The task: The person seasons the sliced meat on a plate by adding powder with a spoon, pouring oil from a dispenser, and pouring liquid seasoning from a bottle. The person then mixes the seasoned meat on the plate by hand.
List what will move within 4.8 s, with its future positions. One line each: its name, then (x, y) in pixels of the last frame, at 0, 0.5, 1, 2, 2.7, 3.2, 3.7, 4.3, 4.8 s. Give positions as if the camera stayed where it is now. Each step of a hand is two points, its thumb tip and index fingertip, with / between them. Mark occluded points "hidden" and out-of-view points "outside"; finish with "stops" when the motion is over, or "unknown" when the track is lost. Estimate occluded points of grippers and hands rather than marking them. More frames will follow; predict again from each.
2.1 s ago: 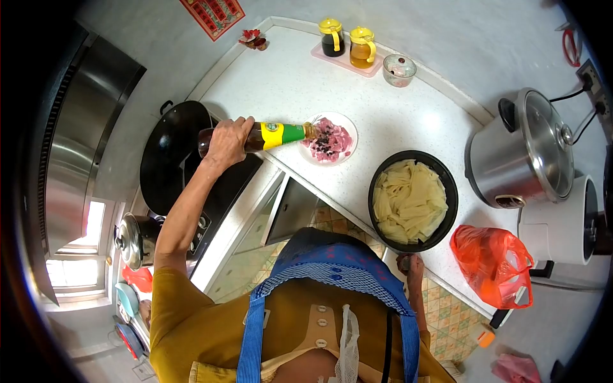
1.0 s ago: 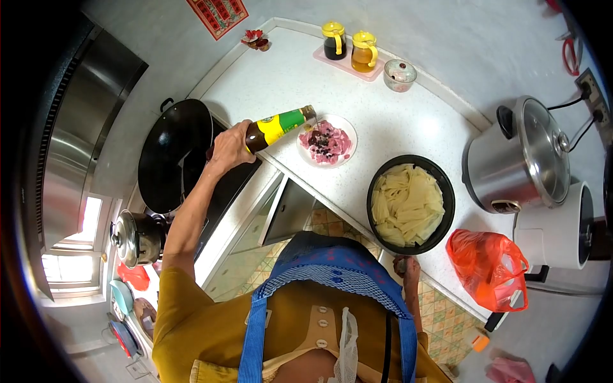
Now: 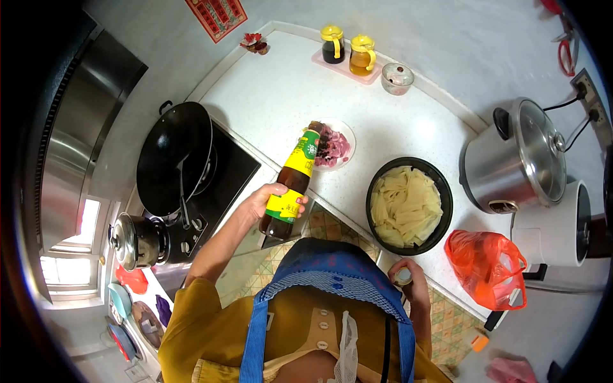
sauce bottle with green and yellow label: (292, 182) (300, 190) (311, 188) (230, 303) (233, 305) (250, 302) (301, 273) hidden hidden
yellow bottle cap: (403, 276) (398, 267) (401, 231) (227, 297) (236, 303) (271, 290) (320, 250) hidden hidden
pale green cabinet door: (267, 233) (267, 233) (267, 233) (267, 233) (267, 233) (267, 233) (267, 233) (249, 193) (281, 203)
left hand: (285, 190)/(305, 190) (276, 200)/(316, 195) (285, 205)/(319, 206) (239, 319)/(257, 294) (240, 319)/(253, 293) (245, 318)/(260, 299) (302, 294)/(296, 278) (271, 246)/(258, 230) (294, 244)/(296, 237)
right hand: (408, 260)/(393, 272) (414, 253)/(391, 259) (416, 218)/(395, 221) (239, 306)/(219, 286) (235, 313)/(236, 293) (267, 293)/(272, 280) (296, 272)/(296, 270) (363, 221)/(372, 217) (365, 223)/(375, 219)

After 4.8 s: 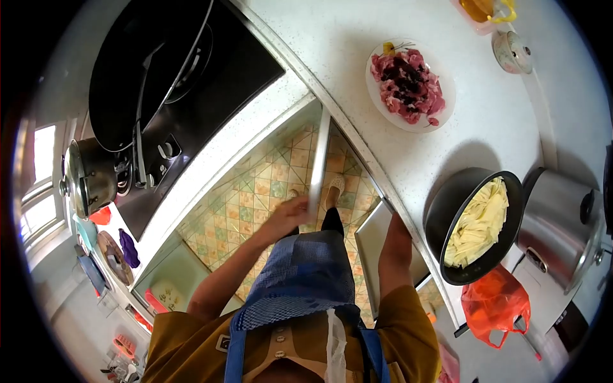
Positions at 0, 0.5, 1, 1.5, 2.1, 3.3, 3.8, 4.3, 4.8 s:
small white plate: (410, 85) (410, 85) (410, 85) (410, 85) (415, 80) (156, 262) (145, 244) (143, 240) (127, 266)
sliced raw meat: (408, 85) (408, 85) (408, 85) (408, 85) (412, 80) (149, 282) (131, 262) (127, 258) (120, 290)
pale green cabinet door: (319, 165) (355, 158) (354, 141) stops
cabinet door with steel inner face: (374, 254) (385, 265) (385, 264) (376, 249) (360, 221) hidden hidden hidden hidden
purple cloth: (128, 249) (128, 249) (128, 249) (128, 249) (128, 249) (128, 249) (133, 241) (106, 230) (109, 229)
left hand: (313, 217)/(315, 200) (367, 220)/(373, 197) (229, 244)/(230, 242) (227, 273)/(230, 270) (246, 280)/(248, 275) (142, 295)/(132, 290) (132, 258)/(128, 253) (100, 250)/(92, 245) (160, 334)/(158, 333)
right hand: (388, 181)/(399, 179) (391, 291)/(421, 290) (391, 292)/(410, 295) (345, 257)/(343, 261) (398, 104)/(396, 95) (161, 295)/(158, 285) (136, 270)/(137, 260) (134, 256)/(136, 250) (125, 293)/(128, 289)

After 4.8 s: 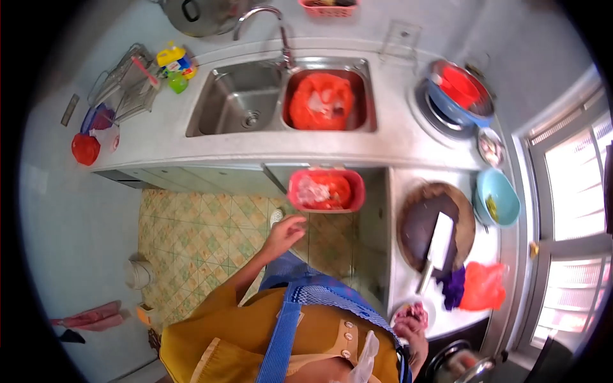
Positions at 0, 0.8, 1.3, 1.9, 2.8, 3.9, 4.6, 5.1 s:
sliced raw meat: (413, 315) hidden hidden (377, 223) (428, 326) (434, 328) stops
left hand: (302, 233)/(304, 220) (188, 139)/(187, 133) (192, 125)/(194, 119) (221, 119)/(227, 110) (378, 304)/(386, 298) (401, 312)/(409, 303) stops
right hand: (401, 325)/(398, 321) (257, 65)/(261, 66) (268, 71)/(273, 61) (251, 68)/(253, 66) (403, 321)/(431, 317) (405, 328)/(421, 316) (409, 320)/(428, 312) (410, 321)/(431, 315)

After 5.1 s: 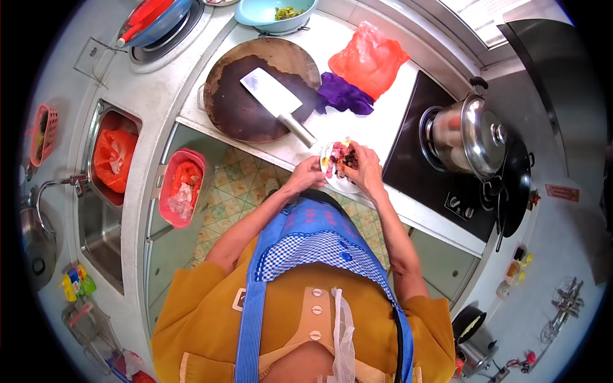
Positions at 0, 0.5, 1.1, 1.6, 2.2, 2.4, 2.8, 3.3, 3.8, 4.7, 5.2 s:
right hand: (342, 169)/(351, 142) (350, 175)/(350, 148) (348, 169)/(353, 143) (349, 162)/(349, 148) (349, 166)/(354, 145) (339, 168)/(350, 144) (350, 157)/(346, 150) (343, 158)/(345, 145) (351, 170)/(358, 153) (348, 168)/(349, 156) (338, 167)/(343, 140)

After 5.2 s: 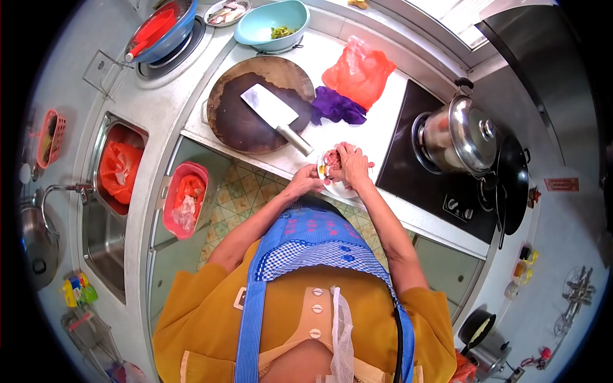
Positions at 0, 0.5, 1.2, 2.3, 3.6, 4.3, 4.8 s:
right hand: (334, 174)/(338, 148) (350, 187)/(346, 162) (347, 182)/(342, 156) (346, 179)/(349, 153) (341, 177)/(344, 161) (350, 179)/(343, 157) (339, 167)/(338, 163)

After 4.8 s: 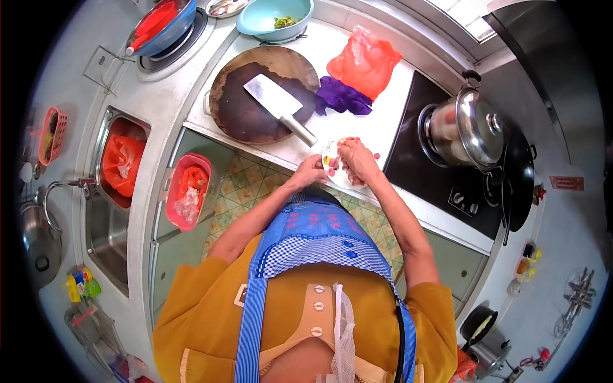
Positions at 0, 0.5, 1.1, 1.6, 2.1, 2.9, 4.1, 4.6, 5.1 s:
right hand: (344, 158)/(342, 154) (353, 171)/(347, 147) (347, 167)/(337, 144) (341, 157)/(354, 139) (354, 160)/(352, 145) (352, 162)/(349, 150) (360, 160)/(363, 147) (350, 169)/(348, 158) (333, 155)/(353, 136)

